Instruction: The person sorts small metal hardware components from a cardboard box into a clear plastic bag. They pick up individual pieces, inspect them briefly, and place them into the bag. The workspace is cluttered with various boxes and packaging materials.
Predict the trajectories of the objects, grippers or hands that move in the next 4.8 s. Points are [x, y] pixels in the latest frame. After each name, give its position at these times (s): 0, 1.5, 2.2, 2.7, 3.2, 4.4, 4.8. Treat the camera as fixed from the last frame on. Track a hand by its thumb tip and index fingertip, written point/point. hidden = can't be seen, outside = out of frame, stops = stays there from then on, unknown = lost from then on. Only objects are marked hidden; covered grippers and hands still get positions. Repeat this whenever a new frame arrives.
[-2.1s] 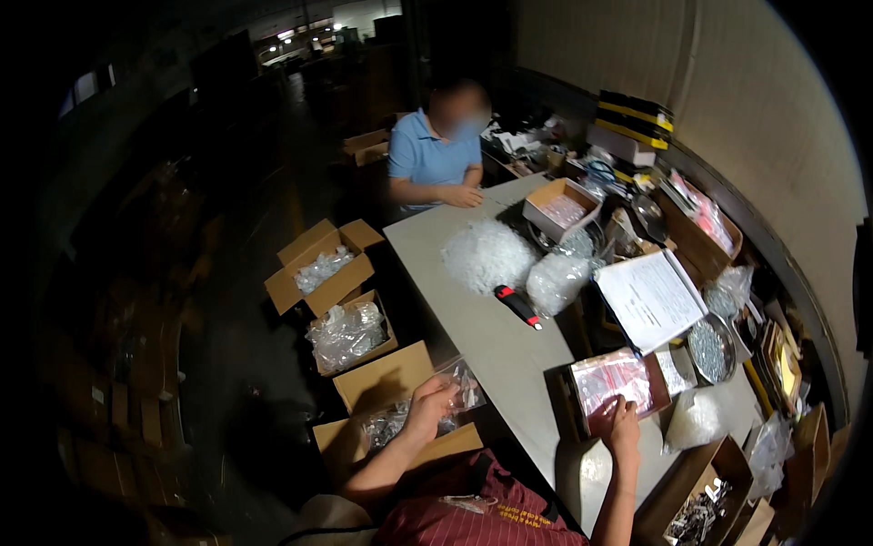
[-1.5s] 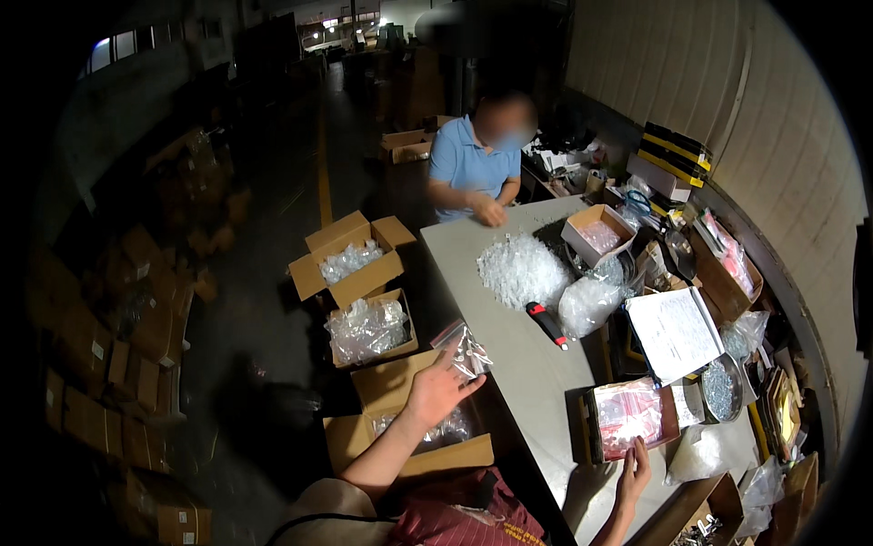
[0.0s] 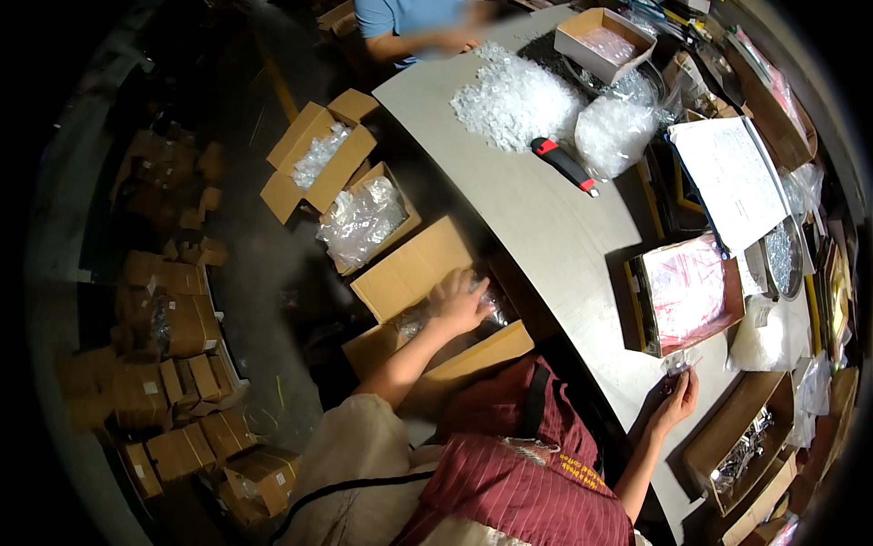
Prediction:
small clear zip bag with white washers: [678, 364] [676, 370] [673, 449] [685, 458] [675, 453] [665, 455] [627, 405]
left hand: [478, 300]/[480, 280] [508, 297]/[511, 256] [681, 435]/[675, 429] [687, 455]/[694, 428] [695, 442]/[696, 437] [663, 447]/[685, 444] [627, 408]/[630, 400]
right hand: [685, 373]/[684, 365] [690, 379]/[678, 372] [683, 450]/[684, 442] [695, 463]/[693, 457] [677, 457]/[677, 451] [647, 482]/[655, 459] [656, 408]/[660, 392]

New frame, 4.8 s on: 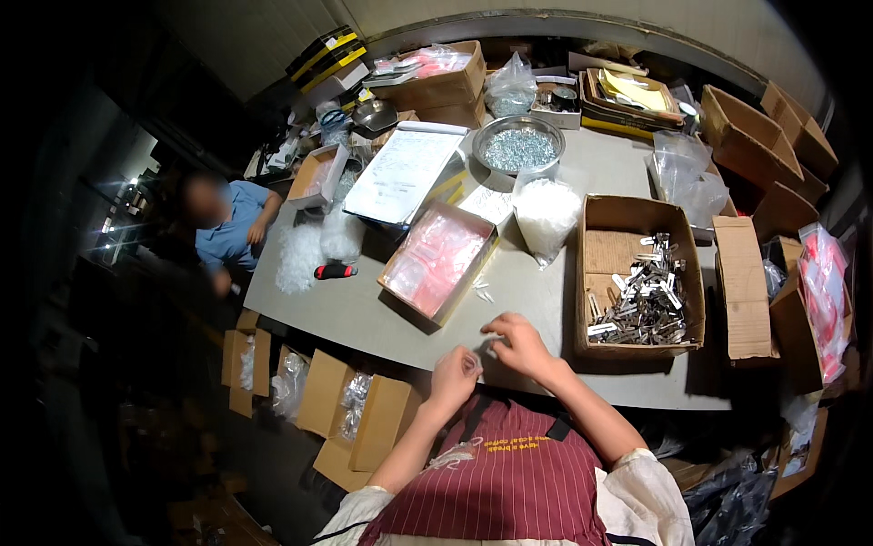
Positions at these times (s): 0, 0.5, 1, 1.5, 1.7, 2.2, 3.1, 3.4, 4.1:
small clear zip bag with white washers: [475, 366] [461, 352] [500, 305] [468, 294] [451, 292] [441, 296] [451, 331] [465, 331] [492, 327]
small bunch of metal brackets: hidden hidden hidden hidden hidden hidden hidden [639, 244] [644, 222]
left hand: [480, 368]/[472, 361] [471, 356]/[463, 347] [512, 316]/[513, 300] [490, 308]/[486, 292] [465, 300]/[465, 285] [455, 303]/[456, 291] [467, 333]/[467, 326] [482, 332]/[481, 325] [496, 330]/[499, 322]
right hand: [492, 348]/[487, 336] [490, 317]/[496, 311] [513, 309]/[507, 292] [476, 293]/[465, 279] [526, 248]/[515, 228] [638, 297]/[658, 287] [639, 271]/[647, 269] [636, 245]/[637, 251] [641, 225]/[644, 221]

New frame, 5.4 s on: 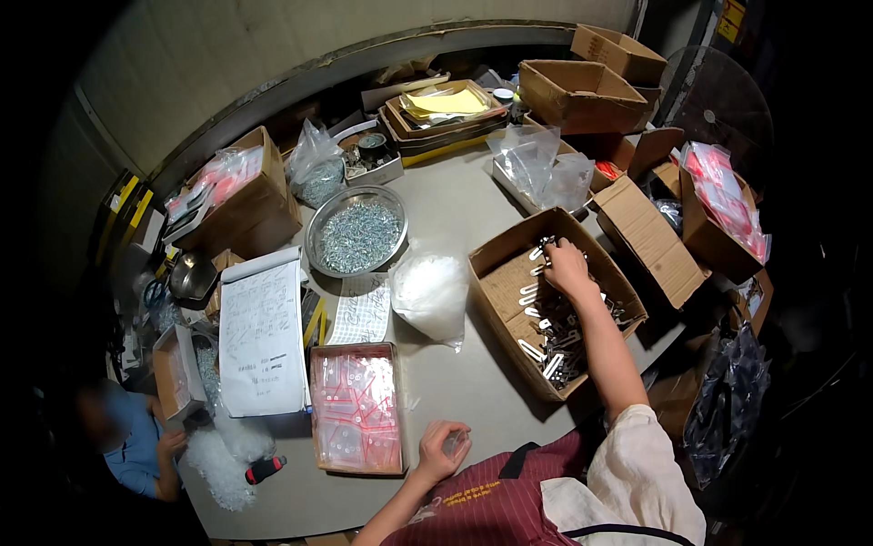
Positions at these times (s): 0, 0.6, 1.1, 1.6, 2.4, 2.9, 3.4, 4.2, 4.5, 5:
small clear zip bag with white washers: [454, 442] [453, 441] [453, 440] [453, 436] [454, 437] [454, 432] [455, 426] [461, 418] [471, 433] [436, 440]
small bunch of metal brackets: hidden [529, 260] [528, 271] [527, 281] [527, 277] [499, 339] [454, 428] [460, 415] [477, 434] [440, 447]
left hand: [468, 438]/[465, 430] [467, 434]/[464, 426] [466, 434]/[463, 426] [467, 431]/[463, 424] [467, 430]/[464, 421] [489, 421]/[485, 411] [473, 426]/[466, 412] [482, 421]/[479, 406] [479, 439]/[479, 411] [424, 445]/[425, 431]
right hand: [548, 268]/[548, 256] [527, 264]/[534, 262] [552, 271]/[558, 265] [528, 280]/[534, 274] [527, 274]/[536, 272] [534, 247]/[536, 245] [455, 425]/[466, 412] [468, 429]/[454, 422] [480, 441]/[459, 442] [454, 439]/[452, 429]

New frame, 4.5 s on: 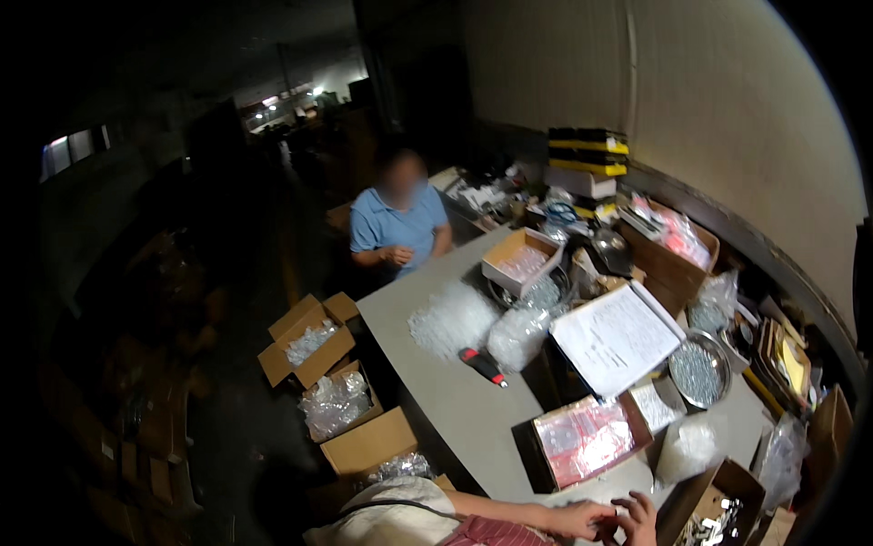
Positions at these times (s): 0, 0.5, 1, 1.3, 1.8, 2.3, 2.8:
small clear zip bag with white washers: [607, 527] [621, 501] [625, 489] [617, 493] [638, 476] [623, 459] [621, 459]
small bunch of metal brackets: [607, 531] [616, 507] [619, 493] [612, 498] [634, 485] [623, 458] [620, 456]
left hand: [594, 536]/[620, 525] [610, 496]/[619, 491] [628, 475]/[630, 471] [627, 476]/[627, 473] [632, 469]/[638, 472] [619, 445]/[633, 450] [611, 442]/[629, 447]
right hand: [609, 535]/[607, 520] [631, 512]/[640, 507] [634, 496]/[647, 487] [629, 490]/[636, 489] [655, 484]/[653, 485] outside outside

